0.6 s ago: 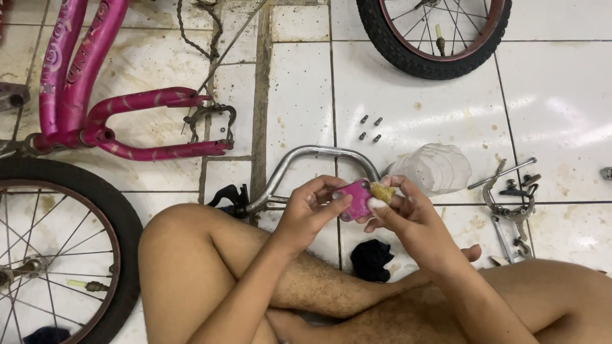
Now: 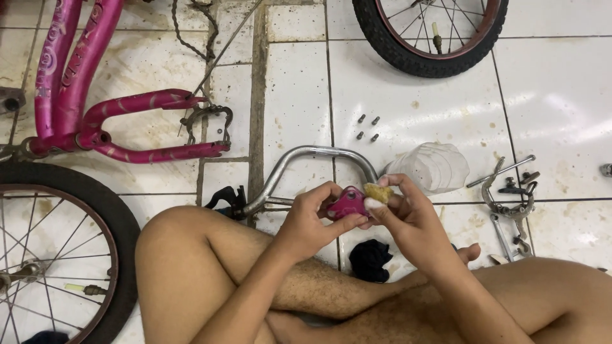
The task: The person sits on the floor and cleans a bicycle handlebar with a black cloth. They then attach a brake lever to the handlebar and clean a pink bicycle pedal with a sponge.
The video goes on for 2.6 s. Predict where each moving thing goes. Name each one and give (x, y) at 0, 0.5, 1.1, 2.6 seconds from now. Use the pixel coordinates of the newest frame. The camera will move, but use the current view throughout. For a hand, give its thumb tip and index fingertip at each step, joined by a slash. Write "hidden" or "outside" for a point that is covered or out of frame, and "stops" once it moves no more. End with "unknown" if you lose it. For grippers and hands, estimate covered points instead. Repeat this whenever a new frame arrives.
pink metal bicycle part: (348, 204) (344, 203) (336, 200) (355, 208)
small yellow sponge: (378, 193) (372, 193) (411, 175) (435, 170)
black cloth: (370, 260) (370, 260) (370, 260) (385, 213)
left hand: (361, 220)/(345, 208) (363, 215)/(350, 208) (347, 195)/(345, 198) (338, 194)/(346, 204)
right hand: (372, 202)/(375, 185) (366, 205)/(372, 184) (409, 187)/(428, 166) (378, 194)/(372, 207)

